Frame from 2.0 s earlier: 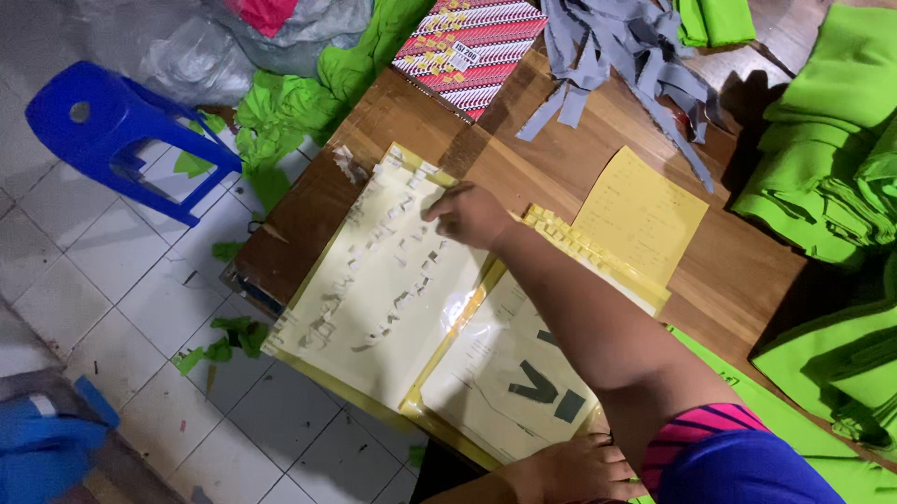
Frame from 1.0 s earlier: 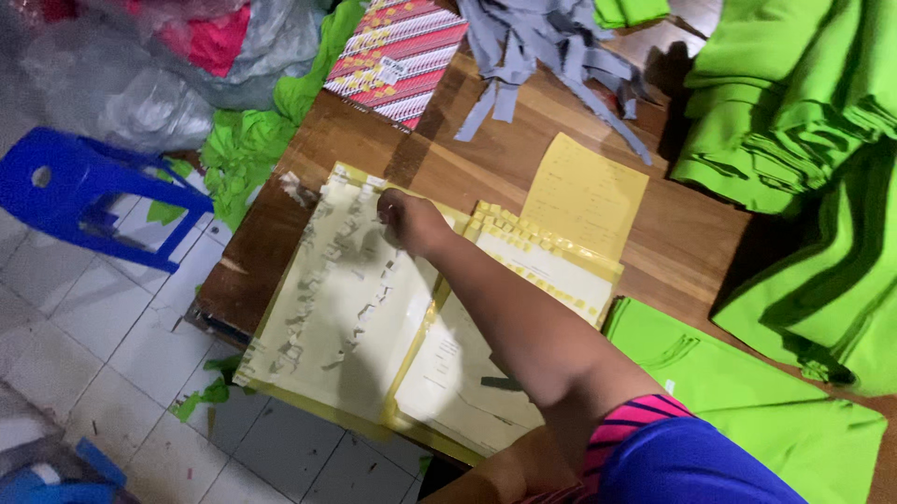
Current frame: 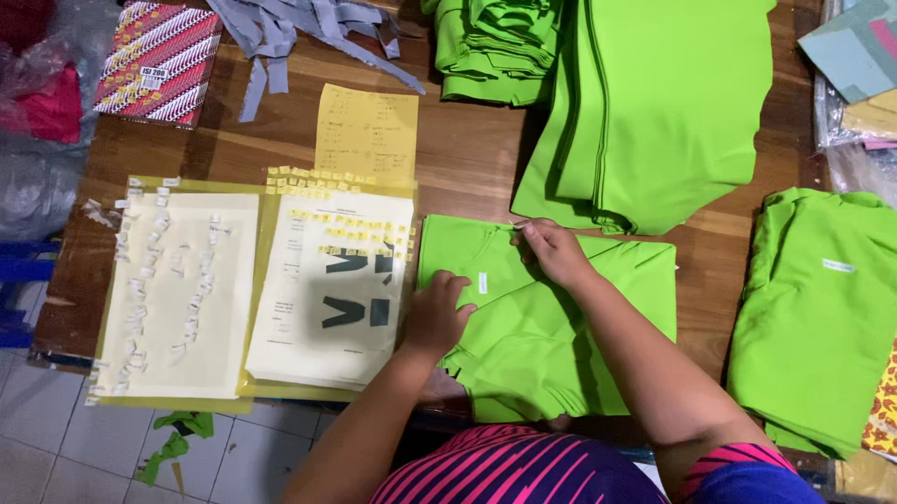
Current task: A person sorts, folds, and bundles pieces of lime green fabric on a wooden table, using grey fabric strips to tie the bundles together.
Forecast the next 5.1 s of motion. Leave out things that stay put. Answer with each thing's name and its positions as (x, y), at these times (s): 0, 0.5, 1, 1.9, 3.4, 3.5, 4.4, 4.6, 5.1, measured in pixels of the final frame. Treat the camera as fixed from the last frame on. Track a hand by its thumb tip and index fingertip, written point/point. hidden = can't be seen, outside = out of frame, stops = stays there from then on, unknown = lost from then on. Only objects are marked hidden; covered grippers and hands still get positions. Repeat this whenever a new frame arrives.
stack of lime green fabric pieces: (547, 319) (553, 321) (554, 323) (557, 323) (547, 317) (549, 319) (528, 289) stops
small white label sticker: (516, 225) (522, 233) (524, 236) (484, 285) (474, 293) (477, 293) hidden hidden hidden
left hand: (476, 316)/(470, 289) (475, 315)/(467, 286) (474, 313)/(464, 283) (473, 289)/(472, 284) (477, 337)/(481, 328) (481, 335)/(485, 324) (274, 345)/(250, 327) stops
right hand: (526, 232)/(519, 251) (532, 239)/(517, 253) (533, 239)/(518, 262) (491, 287)/(503, 275) (477, 304)/(481, 281) (478, 293)/(483, 276) (236, 252)/(233, 247) (212, 246)/(227, 238) (204, 246)/(212, 248)

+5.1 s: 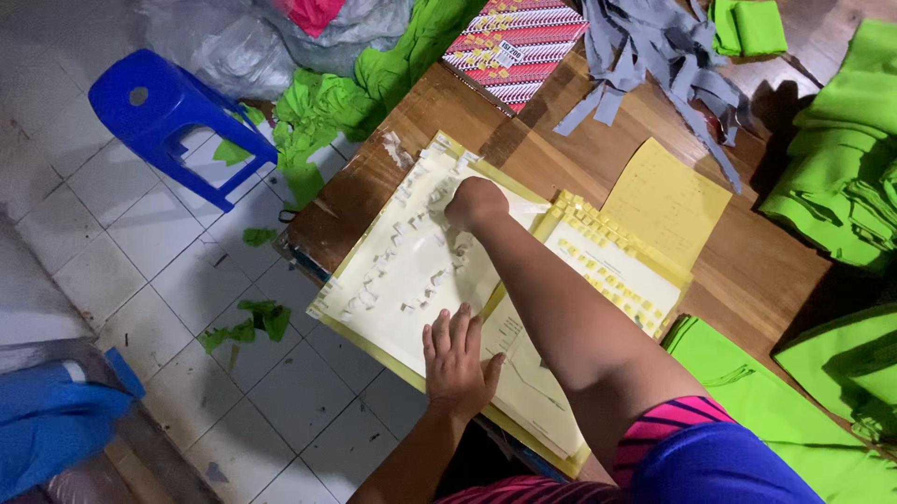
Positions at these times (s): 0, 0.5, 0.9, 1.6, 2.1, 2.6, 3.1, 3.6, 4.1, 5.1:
stack of lime green fabric pieces: (764, 420) (764, 420) (764, 420) (764, 420) (780, 483) (768, 477) (762, 476) (781, 484) (784, 498) (765, 405)
small white label sticker: hidden (497, 231) (751, 342) (772, 454) (741, 434) (712, 416) (712, 410) (722, 418) hidden hidden
left hand: (503, 360)/(480, 323) (500, 363)/(482, 321) (484, 362)/(485, 316) (699, 453)/(714, 425) (689, 464)/(702, 455) (690, 471)/(703, 455) (689, 470)/(694, 455) (689, 447)/(714, 420) (672, 502)/(704, 476) (637, 467)/(623, 484)
right hand: (464, 221)/(465, 225) (509, 237)/(507, 237) (751, 377)/(759, 360) outside/(778, 481) (695, 418)/(702, 414) (704, 374)/(715, 366) (740, 374)/(744, 364) (762, 410)/(767, 409) (732, 438)/(737, 447) (460, 223)/(455, 223)

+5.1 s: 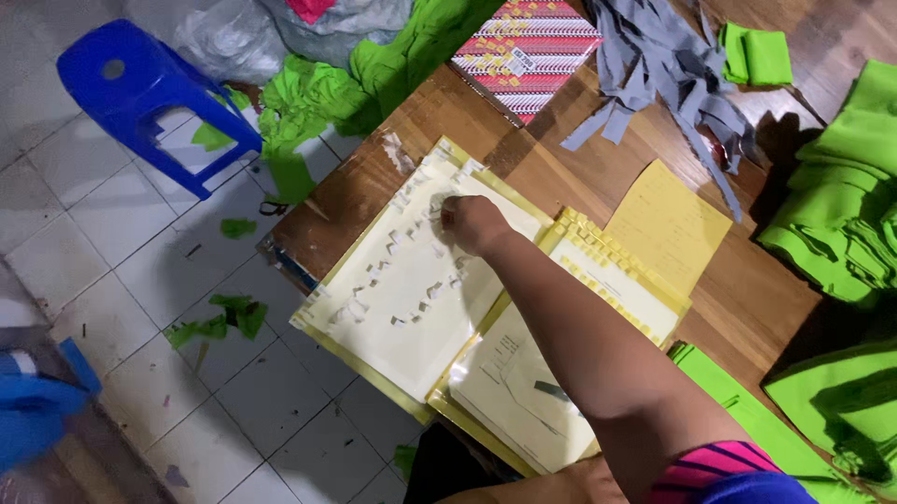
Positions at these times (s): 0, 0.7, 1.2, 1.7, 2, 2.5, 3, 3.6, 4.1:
stack of lime green fabric pieces: (757, 441) outside outside outside outside outside outside (741, 447) (741, 447)
small white label sticker: hidden (706, 385) (698, 445) (690, 438) (688, 440) (686, 434) stops
left hand: (625, 498)/outside outside (685, 490)/(689, 484) (695, 493)/(706, 478) (681, 488)/(696, 470) (677, 489)/(695, 475) (695, 500)/(710, 469) (480, 389)/(466, 354) (485, 402)/(457, 352)
right hand: (455, 234)/(450, 233) (712, 399)/(728, 402) (717, 463)/(721, 425) (700, 450)/(690, 408) (696, 424)/(706, 401) (695, 439)/(708, 418) (699, 427)/(710, 413) (478, 296)/(478, 286) (446, 245)/(445, 251)

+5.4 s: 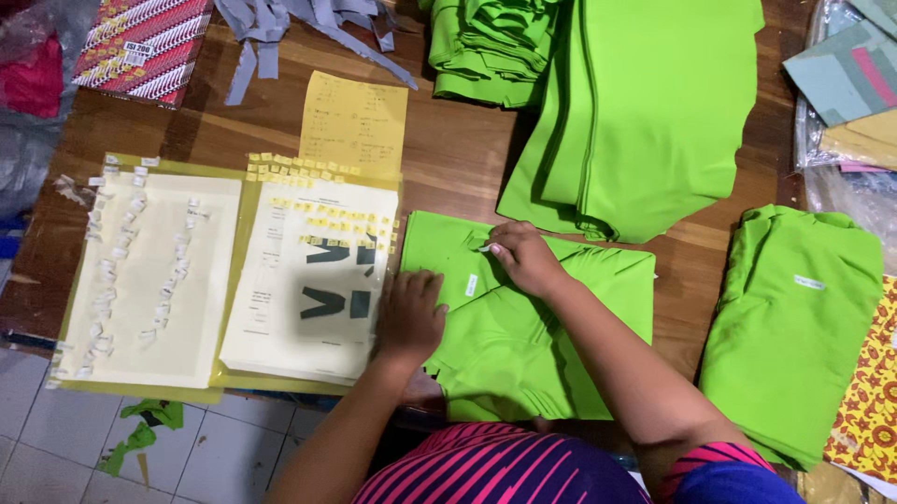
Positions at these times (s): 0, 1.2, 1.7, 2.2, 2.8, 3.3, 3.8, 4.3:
small white label sticker: (485, 249) (536, 315) (468, 302) (453, 293) (471, 274) (476, 282) (478, 288) (555, 324)
left hand: (445, 316)/(441, 285) (459, 294)/(453, 297) (458, 313)/(462, 315) (457, 293)/(459, 295) (455, 287)/(460, 288) (462, 316)/(471, 297) (467, 313)/(463, 294) (497, 353)/(483, 292)
right hand: (490, 253)/(488, 253) (521, 307)/(515, 313) (471, 278)/(488, 259) (460, 283)/(476, 256) (470, 276)/(469, 273) (474, 277)/(472, 273) (472, 272)/(483, 257) (582, 325)/(534, 277)

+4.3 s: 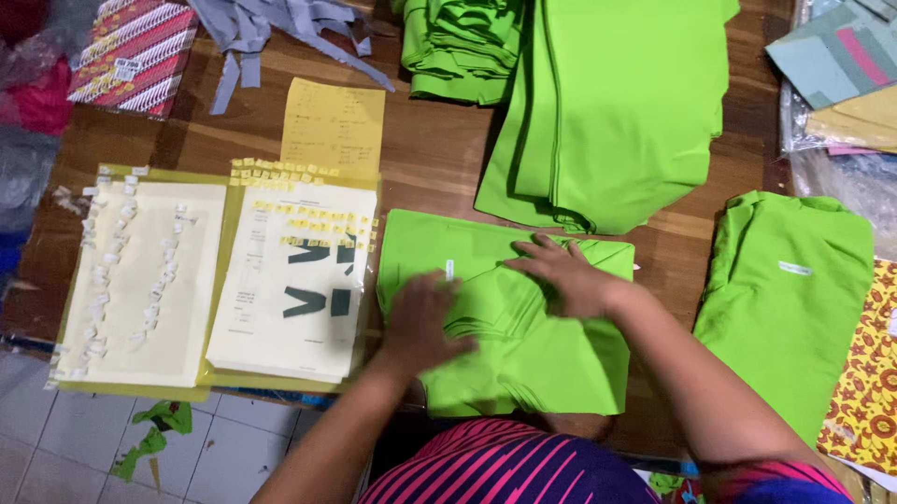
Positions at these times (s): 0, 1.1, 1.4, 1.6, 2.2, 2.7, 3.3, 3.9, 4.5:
stack of lime green fabric pieces: (507, 315) (503, 320) (506, 321) (503, 324) (503, 323) (516, 322) (508, 327) (514, 322) (530, 334)
small white label sticker: (450, 269) (450, 269) (450, 269) (450, 269) (450, 269) (481, 323) (487, 345) (484, 333) (602, 452)
left hand: (474, 347)/(459, 286) (430, 337)/(445, 316) (453, 368)/(445, 353) (465, 368)/(462, 363) (488, 380)/(485, 369) (449, 384)/(442, 367) (481, 373)/(449, 350) (485, 360)/(475, 360) (525, 421)/(457, 345)
right hand: (557, 316)/(508, 269) (530, 288)/(506, 283) (566, 343)/(532, 315) (544, 309)/(529, 313) (484, 281)/(481, 244) (534, 276)/(560, 265) (485, 287)/(484, 232) (560, 299)/(556, 283) (604, 321)/(585, 303)

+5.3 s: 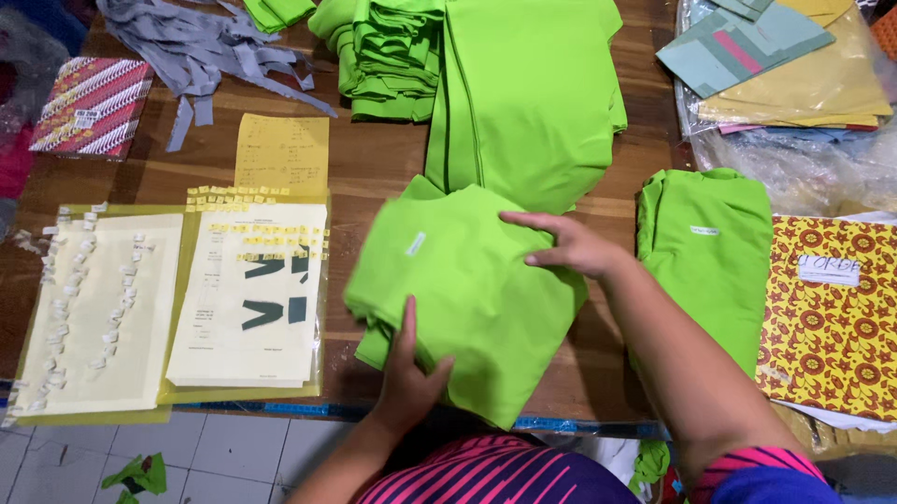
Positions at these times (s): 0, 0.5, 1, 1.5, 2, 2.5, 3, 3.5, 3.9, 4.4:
stack of lime green fabric pieces: (465, 297) (464, 298) (450, 298) (451, 285) (474, 311) (476, 339) (470, 333) (532, 338) (558, 336) (570, 328)
small white label sticker: (415, 244) (414, 251) (404, 252) (408, 234) (444, 287) (475, 332) (480, 317) (559, 334) (575, 333) (583, 325)
left hand: (450, 365)/(408, 305) (412, 303)/(364, 299) (407, 341)/(342, 329) (392, 307)/(386, 314) (427, 385)/(409, 332) (420, 365)/(397, 335) (405, 323)/(371, 296) (475, 363)/(474, 316) (485, 154)/(412, 121) (499, 135)/(436, 124)
right hand: (527, 270)/(503, 221) (501, 255)/(508, 258) (473, 252)/(482, 226) (476, 234)/(467, 221) (540, 369)/(534, 313) (528, 363)/(535, 330) (491, 298)/(493, 272) (590, 360)/(628, 345) (484, 378)/(502, 331) (488, 359)/(509, 316)

